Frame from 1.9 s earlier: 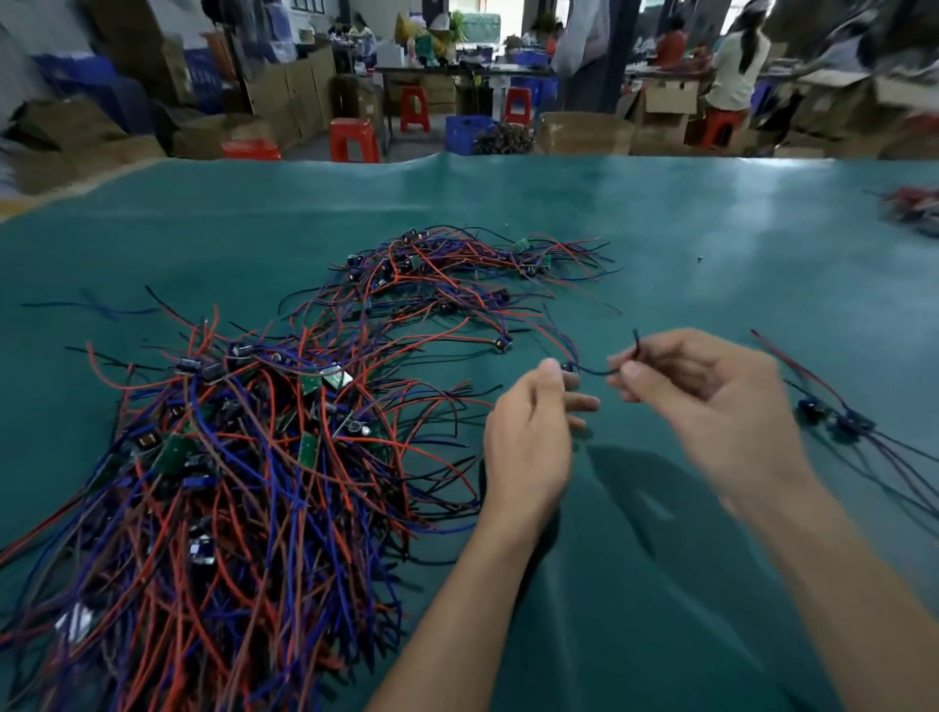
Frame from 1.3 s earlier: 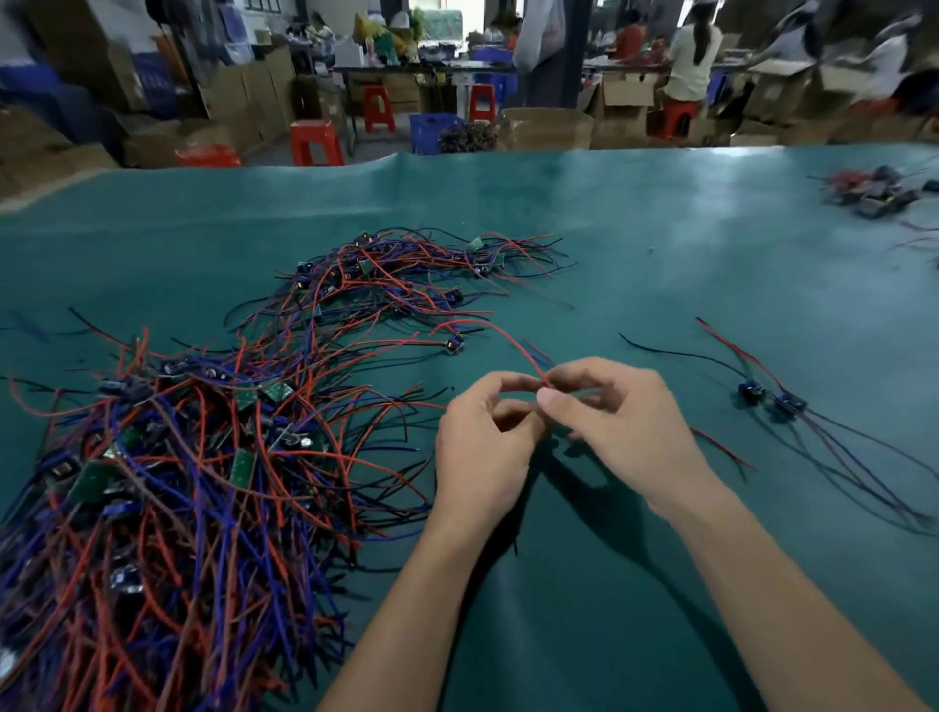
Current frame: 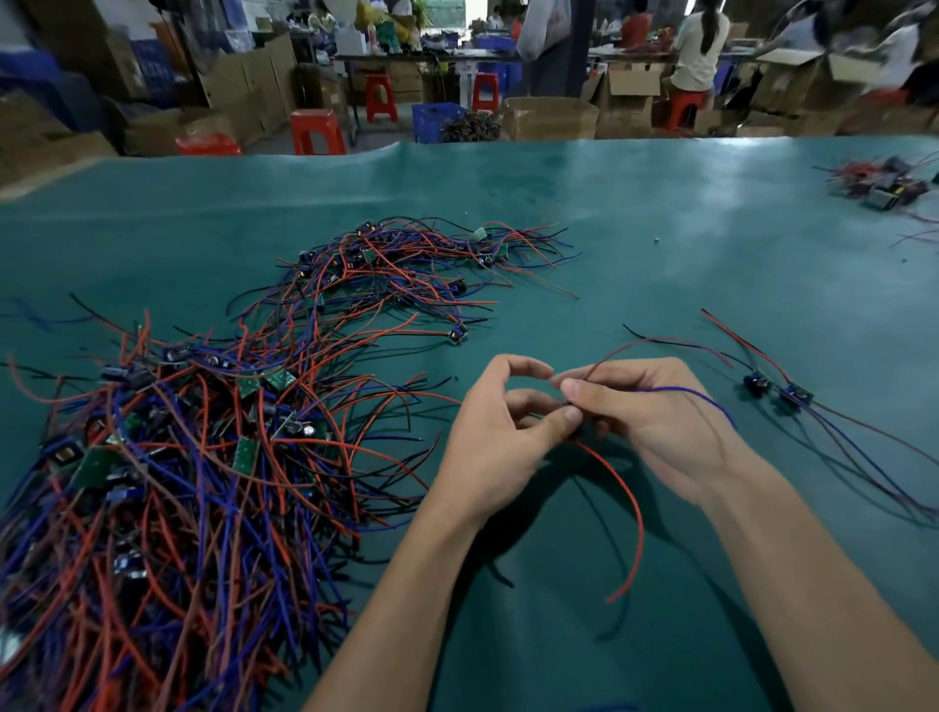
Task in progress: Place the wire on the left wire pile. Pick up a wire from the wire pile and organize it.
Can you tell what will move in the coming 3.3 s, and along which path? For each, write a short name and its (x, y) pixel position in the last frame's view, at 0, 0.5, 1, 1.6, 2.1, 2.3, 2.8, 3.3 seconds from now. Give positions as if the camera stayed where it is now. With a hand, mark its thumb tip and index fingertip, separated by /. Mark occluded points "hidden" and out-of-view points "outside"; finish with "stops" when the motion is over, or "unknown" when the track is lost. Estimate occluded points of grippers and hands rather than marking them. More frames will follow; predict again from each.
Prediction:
small circuit board with colored wires: (569, 407) (575, 372) (577, 386) (550, 368) (460, 169) (109, 378) stops
small circuit board with colored wires: (458, 333) (458, 333) (458, 333) (458, 333) (458, 333) (458, 333) (544, 318) (572, 392)
left hand: (572, 410)/(548, 377) (550, 397)/(580, 397) (562, 383)/(577, 421) (537, 370)/(547, 405) (576, 396)/(582, 417) (555, 394)/(564, 402) (497, 394)/(517, 378) (567, 402)/(570, 395)
right hand: (565, 384)/(553, 389) (606, 354)/(610, 341) (590, 352)/(594, 368) (583, 335)/(570, 378) (412, 82)/(416, 157) (306, 248)/(322, 284) (520, 318)/(535, 321) (583, 386)/(558, 376)

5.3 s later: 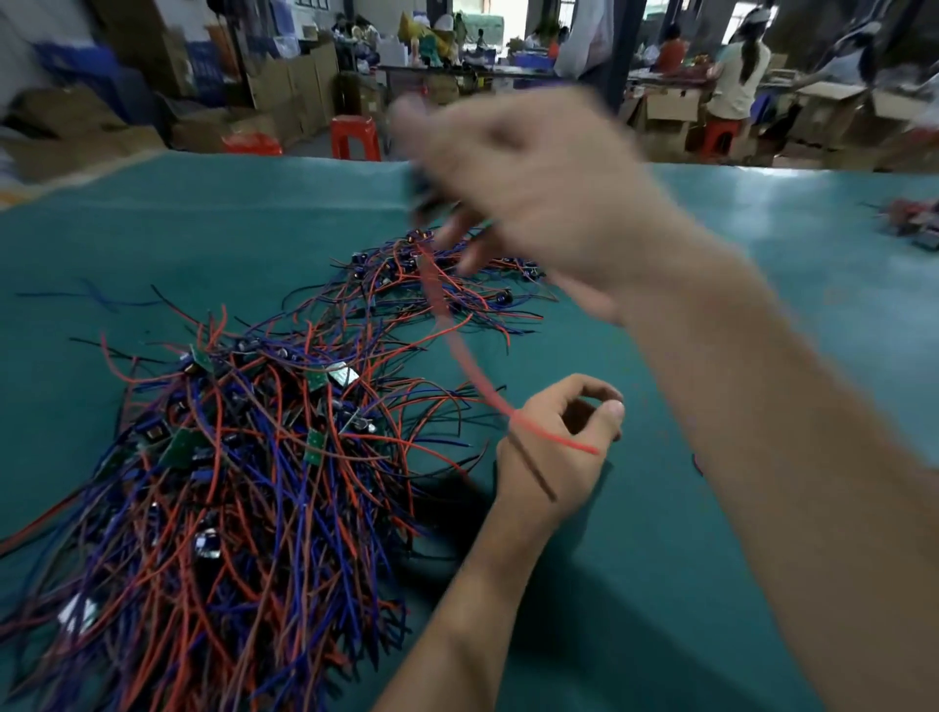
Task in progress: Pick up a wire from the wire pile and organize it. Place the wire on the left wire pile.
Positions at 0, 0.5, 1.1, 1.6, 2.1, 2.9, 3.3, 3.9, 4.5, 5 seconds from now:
small circuit board with colored wires: (500, 299) (505, 303) (588, 400) (615, 391) (613, 392) (617, 385) (721, 314) hidden hidden hidden
small circuit board with colored wires: hidden hidden hidden hidden hidden hidden hidden (459, 318) (463, 321) (558, 374)
left hand: (617, 405)/(620, 407) (568, 405)/(582, 395) (603, 411)/(587, 393) (614, 430)/(616, 414) (602, 407)/(613, 419) (600, 400)/(612, 412) (647, 418)/(653, 432) (605, 426)/(623, 421) (603, 419)/(617, 415) (578, 375)/(590, 406)

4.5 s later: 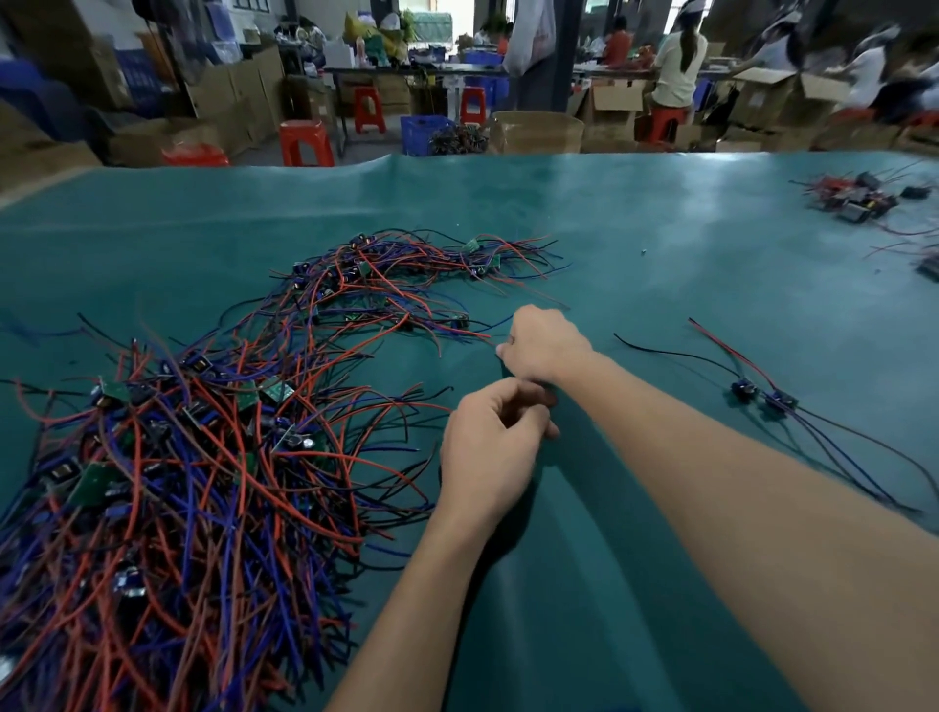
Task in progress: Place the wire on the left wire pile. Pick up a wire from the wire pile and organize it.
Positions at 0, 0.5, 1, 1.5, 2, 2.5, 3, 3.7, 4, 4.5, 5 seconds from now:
small circuit board with colored wires: (406, 324) (491, 371) (570, 395) (572, 392) (530, 361) (459, 159) (9, 527) stops
small circuit board with colored wires: (461, 321) (461, 321) (461, 321) (461, 321) (461, 321) (461, 321) (476, 324) (575, 381) (558, 390) (577, 397) (580, 399)
left hand: (543, 411)/(557, 406) (516, 370)/(531, 399) (572, 416)/(579, 436) (568, 412)/(570, 430) (530, 387)/(538, 394) (580, 423)/(578, 436) (544, 397)/(548, 417) (529, 363)/(551, 392) (553, 405)/(568, 411) (567, 408)/(572, 417) (567, 406)/(575, 415)
right hand: (500, 346)/(521, 349) (568, 465)/(593, 488) (562, 369)/(553, 373) (581, 365)/(577, 363) (614, 344)/(600, 373) (450, 109)/(427, 172) (460, 345)/(471, 334) (581, 362)/(572, 349) (561, 376)/(557, 361) (574, 369)/(582, 365) (578, 372)/(584, 372)

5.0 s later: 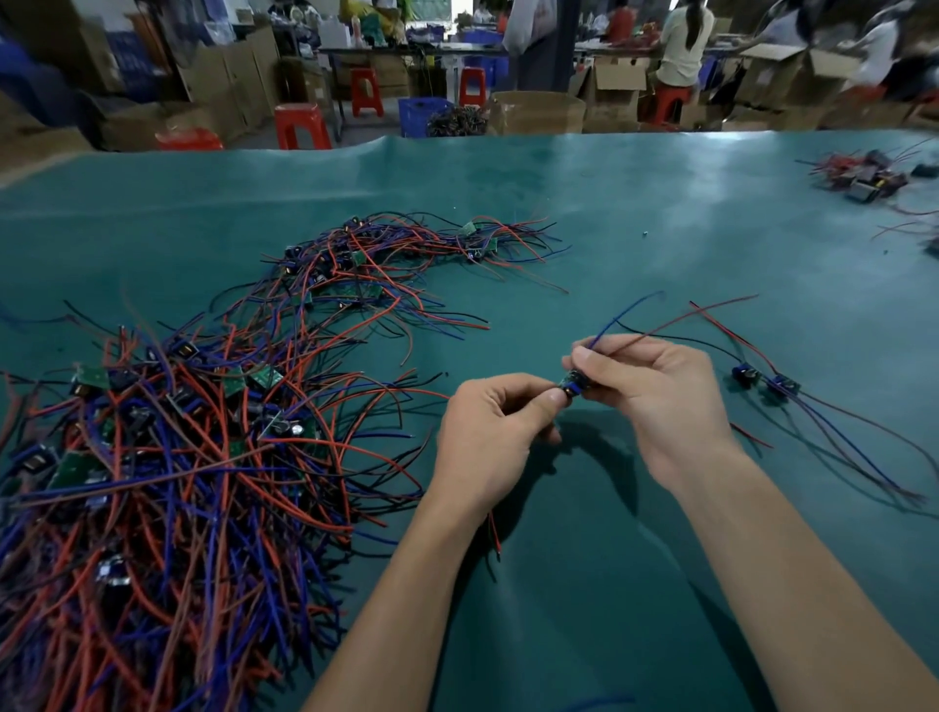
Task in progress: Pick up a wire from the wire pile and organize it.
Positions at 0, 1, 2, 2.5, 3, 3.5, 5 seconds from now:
small circuit board with colored wires: (575, 383) (552, 377) hidden hidden hidden hidden hidden
small circuit board with colored wires: hidden hidden (386, 302) (486, 368) (537, 380) (544, 375) (521, 353)
left hand: (563, 390)/(571, 400) (558, 381)/(569, 393) (504, 388)/(491, 416) (481, 355)/(480, 362) (529, 403)/(504, 370) (565, 388)/(555, 395) (532, 379)/(529, 378)
right hand: (574, 356)/(580, 355) (548, 348)/(541, 366) (420, 340)/(418, 335) (558, 422)/(572, 434) (510, 377)/(532, 385) (530, 357)/(518, 360) (529, 419)/(509, 339)

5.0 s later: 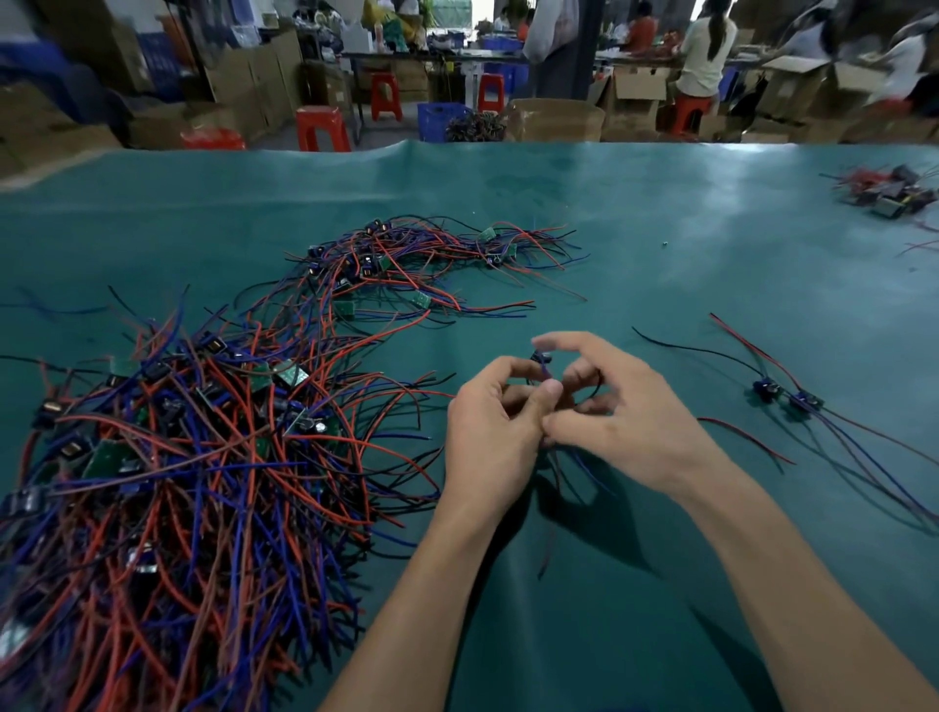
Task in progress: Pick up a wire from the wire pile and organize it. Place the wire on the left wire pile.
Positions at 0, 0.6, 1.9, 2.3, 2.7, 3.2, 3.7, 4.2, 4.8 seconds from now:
small circuit board with colored wires: (541, 360) (686, 384) stops
small circuit board with colored wires: (420, 299) (420, 299) (514, 370) (554, 373) (553, 373) (540, 364) (551, 372) (542, 385) (547, 411)
left hand: (553, 386)/(550, 385) (536, 389)/(549, 385) (523, 374)/(536, 405) (548, 369)/(547, 404) (539, 373)/(552, 421) (529, 381)/(554, 418) (561, 404)/(559, 393) (526, 369)/(538, 388) (545, 365)/(537, 408)
right hand: (550, 426)/(532, 345) (584, 313)/(578, 291) (527, 361)/(525, 363) (561, 358)/(549, 363) (657, 314)/(662, 323) (554, 347)/(544, 353) (549, 347)/(561, 358) (550, 375)/(546, 370) (553, 402)/(531, 376)

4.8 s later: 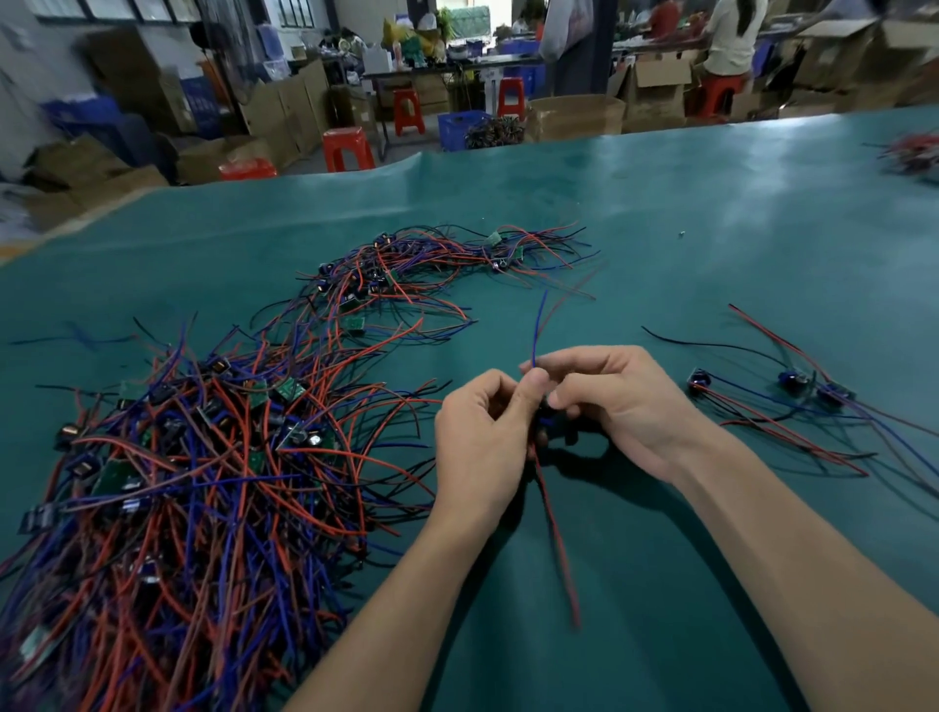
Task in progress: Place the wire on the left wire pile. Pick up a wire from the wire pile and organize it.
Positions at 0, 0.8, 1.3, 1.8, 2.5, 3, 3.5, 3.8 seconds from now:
small circuit board with colored wires: (546, 415) (565, 385) (630, 295) hidden hidden hidden hidden hidden
small circuit board with colored wires: hidden hidden hidden hidden (491, 349) (525, 367) (540, 383) (542, 376)
small circuit board with colored wires: hidden hidden hidden hidden (501, 312) (533, 346) stops
small circuit board with colored wires: hidden hidden hidden hidden (452, 334) (470, 341) stops
left hand: (539, 368)/(535, 412) (552, 395)/(557, 407) (557, 394)/(561, 416) (528, 413)/(533, 434) (494, 361)/(509, 371) (525, 395)/(534, 373) (547, 394)/(548, 370) (536, 396)/(543, 382)
right hand: (548, 406)/(525, 380) (738, 291)/(741, 301) (597, 292)/(598, 312) (322, 279)/(333, 290) (537, 348)/(554, 362) (567, 371)/(570, 377) (545, 372)/(565, 350) (549, 364)/(564, 357)

